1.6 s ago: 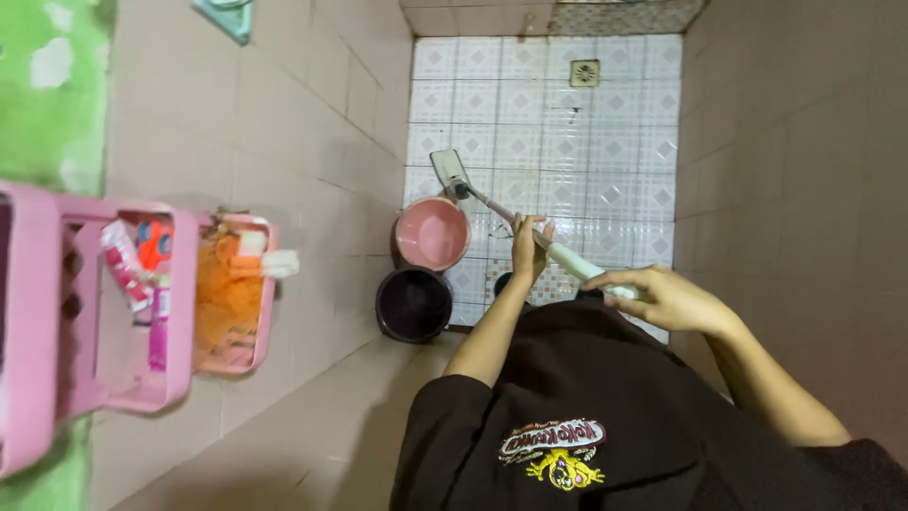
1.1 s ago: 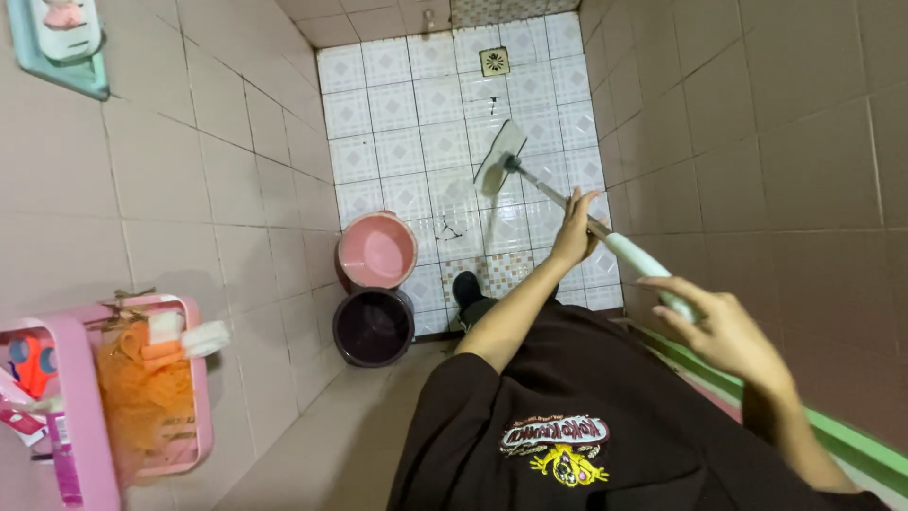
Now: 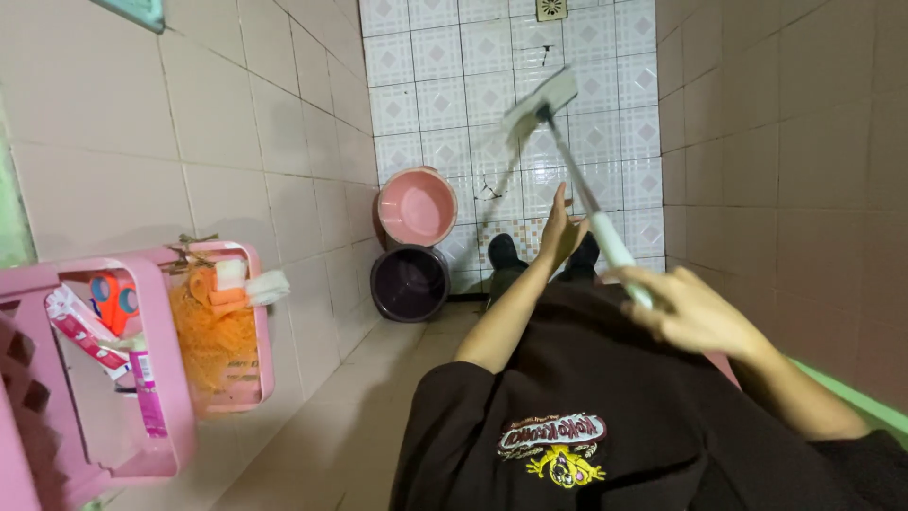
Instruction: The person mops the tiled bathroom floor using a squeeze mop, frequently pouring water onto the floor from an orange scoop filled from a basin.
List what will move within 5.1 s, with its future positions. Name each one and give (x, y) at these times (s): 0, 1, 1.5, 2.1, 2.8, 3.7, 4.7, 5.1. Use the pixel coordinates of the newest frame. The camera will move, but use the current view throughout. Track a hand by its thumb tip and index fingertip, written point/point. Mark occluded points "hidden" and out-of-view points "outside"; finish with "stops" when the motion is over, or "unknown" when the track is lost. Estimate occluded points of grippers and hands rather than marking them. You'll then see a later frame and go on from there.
flat mop with pale green handle: (576, 176) (548, 103) (528, 159) (540, 97) outside outside outside outside
left hand: (595, 217)/(561, 182) (562, 229)/(542, 198) (566, 227)/(529, 176) (561, 180)/(533, 138) (677, 21)/(653, 38) outside outside outside
right hand: (625, 310)/(598, 276) (575, 205)/(568, 184) (554, 270)/(545, 257) (547, 199)/(541, 156) (751, 65)/(689, 13) outside outside outside

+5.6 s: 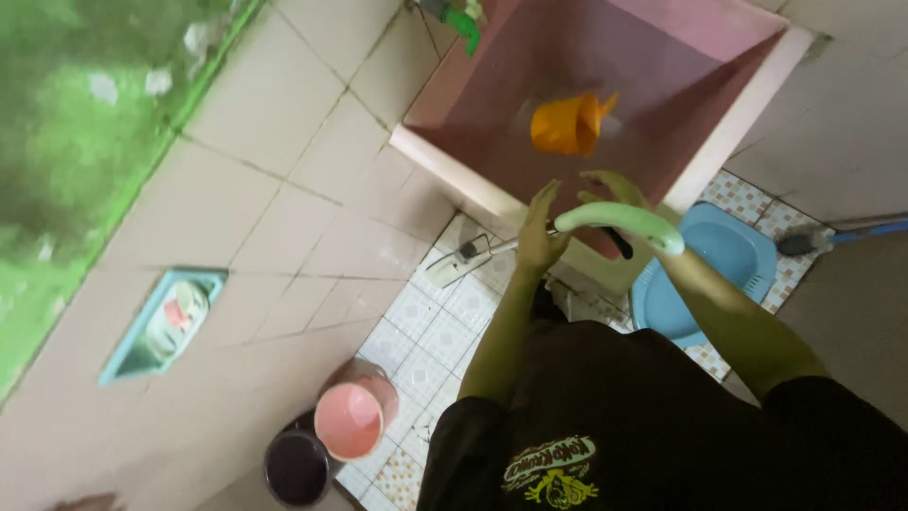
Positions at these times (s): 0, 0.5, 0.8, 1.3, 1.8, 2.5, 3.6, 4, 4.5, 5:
flat mop with pale green handle: (516, 241) (497, 209) (492, 208) (498, 202) (496, 201) (500, 212) (490, 224) (488, 245) (490, 326) (503, 416)
orange plastic water scoop: (567, 124) (567, 124) (567, 127) (547, 146) (526, 164) (526, 161) (528, 154) (512, 150) (471, 248) (463, 348)
left hand: (571, 226)/(557, 184) (551, 203)/(542, 158) (547, 214)/(531, 159) (546, 205)/(523, 155) (543, 196)/(520, 156) (534, 215)/(511, 168) (510, 228)/(498, 181) (501, 227)/(494, 219) (498, 314)/(486, 309) (498, 401)/(475, 401)
right hand: (589, 196)/(585, 171) (581, 137)/(591, 114) (580, 113)/(589, 92) (558, 142)/(573, 127) (532, 199)/(538, 200) (527, 203)/(531, 203) (546, 187)/(547, 189) (548, 197)/(549, 198) (534, 268)/(518, 263) (522, 346)/(514, 342)

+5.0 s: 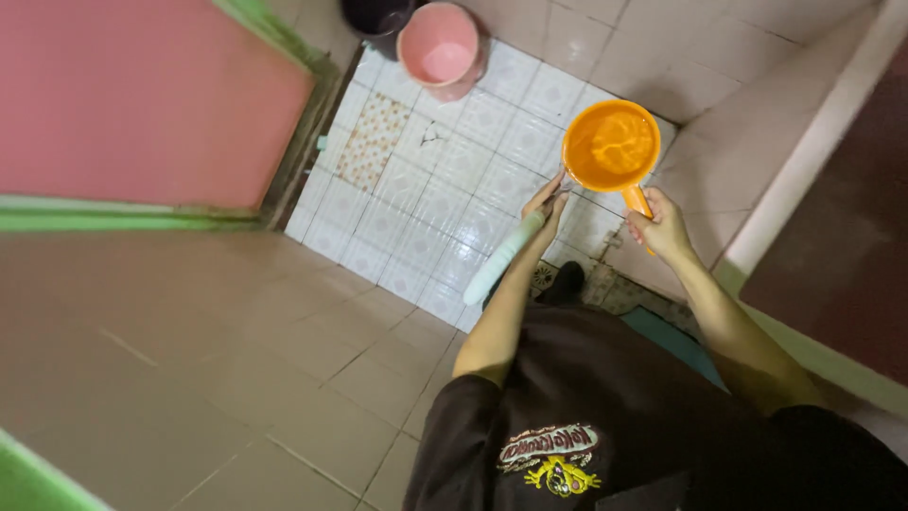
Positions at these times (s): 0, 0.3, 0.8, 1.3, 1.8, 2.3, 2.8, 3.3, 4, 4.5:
flat mop with pale green handle: (550, 203) (504, 205) (453, 218) (441, 223) (474, 200) (513, 187) (570, 195) (670, 194) (755, 220) (726, 244)
orange plastic water scoop: (611, 148) (548, 143) (453, 143) (401, 90) (450, 57) (530, 60) (648, 89) (774, 118) outside outside
left hand: (567, 196)/(561, 170) (499, 204)/(490, 183) (417, 222)/(402, 206) (403, 222)/(390, 209) (467, 189)/(450, 170) (522, 178)/(494, 143) (589, 190)/(582, 145) (709, 193)/(735, 134) (787, 219)/(842, 176) (839, 189)/(840, 160)
right hand: (628, 212)/(631, 203) (575, 202)/(577, 192) (483, 190)/(486, 183) (432, 148)/(438, 139) (480, 127)/(487, 121) (543, 147)/(557, 144) (630, 177)/(644, 173) (704, 214)/(713, 214) (822, 245)/(824, 240) (846, 242)/(859, 241)

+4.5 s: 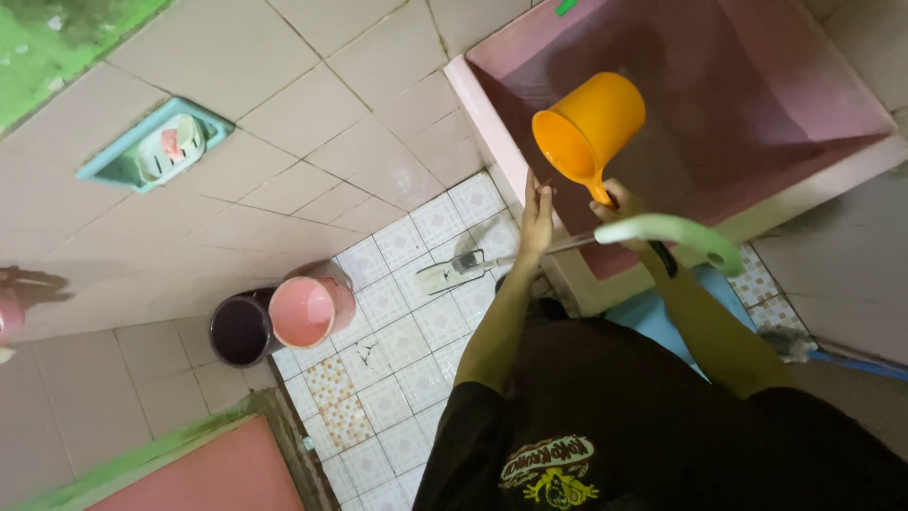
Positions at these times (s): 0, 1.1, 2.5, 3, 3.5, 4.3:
flat mop with pale green handle: (565, 244) (521, 270) (521, 270) (521, 270) (521, 270) (530, 297)
orange plastic water scoop: (589, 128) (614, 151) (396, 209) (350, 282) (293, 299) (364, 227)
left hand: (547, 188)/(530, 169) (565, 157)/(556, 150) (398, 269)/(382, 260) (364, 353)/(354, 355) (339, 388)/(326, 392) (506, 329)/(507, 308)
right hand: (593, 202)/(599, 192) (578, 185)/(582, 182) (444, 260)/(423, 241) (398, 313)/(374, 304) (341, 346)/(322, 336) (409, 293)/(392, 271)

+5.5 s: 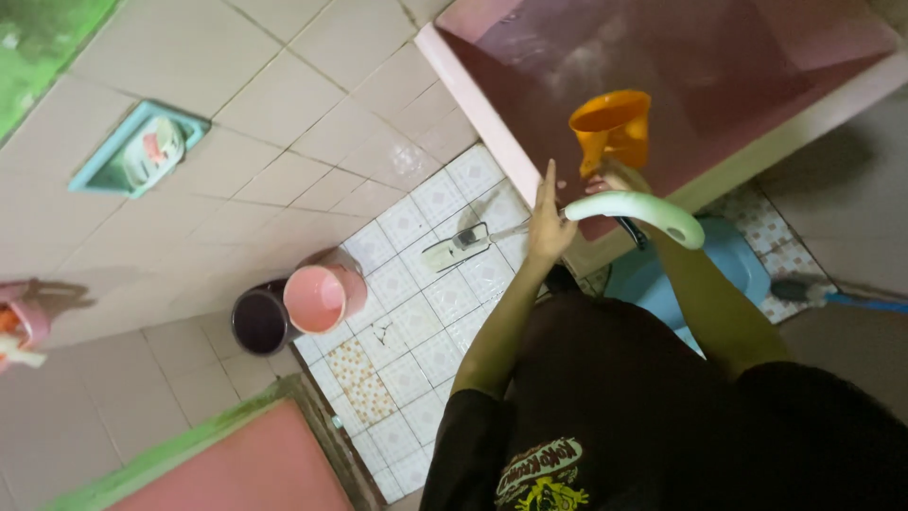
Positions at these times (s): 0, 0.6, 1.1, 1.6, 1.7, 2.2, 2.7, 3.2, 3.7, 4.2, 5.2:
flat mop with pale green handle: (539, 223) (481, 250) (425, 307) (420, 394) (410, 418) (408, 456) (394, 468) (377, 400) (401, 399) (349, 340) (317, 339)
orange plastic water scoop: (611, 131) (584, 134) (584, 134) (584, 134) (584, 134) (584, 134) (584, 134) hidden hidden hidden hidden
left hand: (577, 208)/(546, 157) (514, 226)/(505, 224) (467, 285)/(465, 290) (450, 367)/(446, 369) (440, 388)/(433, 388) (417, 418)/(413, 422) (392, 431)/(388, 431) (353, 358)/(358, 361) (394, 350)/(391, 365) (346, 297)/(325, 314) (358, 280)/(326, 317)
right hand: (589, 178)/(585, 156) (564, 276)/(519, 239) (509, 339)/(482, 311) (482, 411)/(455, 380) (462, 430)/(433, 413) (442, 443)/(419, 428) (404, 452)/(378, 444) (355, 354)/(335, 357) (396, 329)/(379, 337) (306, 295)/(289, 293) (325, 302)/(314, 307)

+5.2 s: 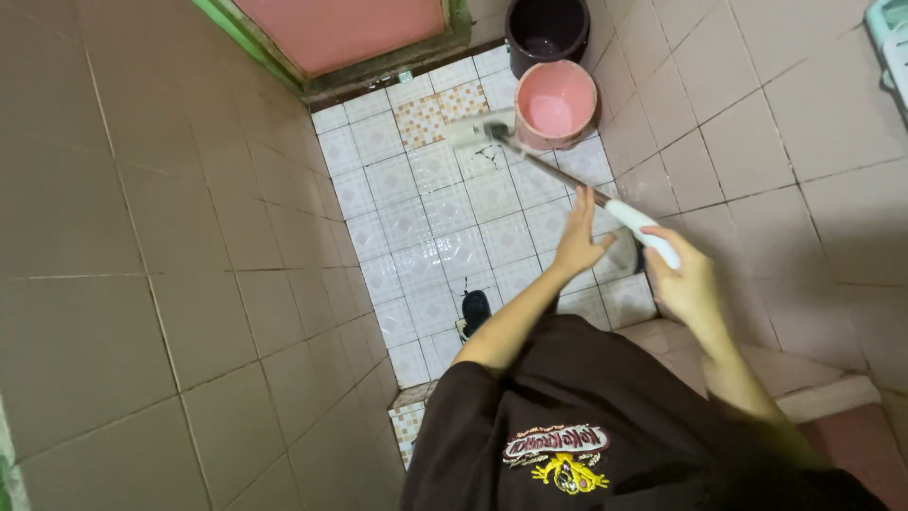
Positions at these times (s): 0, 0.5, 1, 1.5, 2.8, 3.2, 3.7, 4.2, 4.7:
flat mop with pale green handle: (579, 186) (528, 191) (509, 242) (435, 230) (402, 249) (424, 221) (477, 219) (573, 248) (597, 204)
left hand: (617, 237)/(588, 186) (560, 243)/(523, 204) (552, 244)/(536, 259) (488, 247)/(450, 223) (453, 239)/(464, 230) (442, 241)/(438, 230) (463, 216)/(474, 217) (539, 223)/(557, 228) (581, 202)/(563, 191)
right hand: (648, 251)/(644, 232) (569, 270)/(560, 244) (604, 330)/(591, 316) (524, 281)/(514, 269) (481, 311)/(475, 256) (486, 294)/(488, 254) (555, 265)/(548, 220) (697, 330)/(676, 291) (693, 294)/(695, 249)

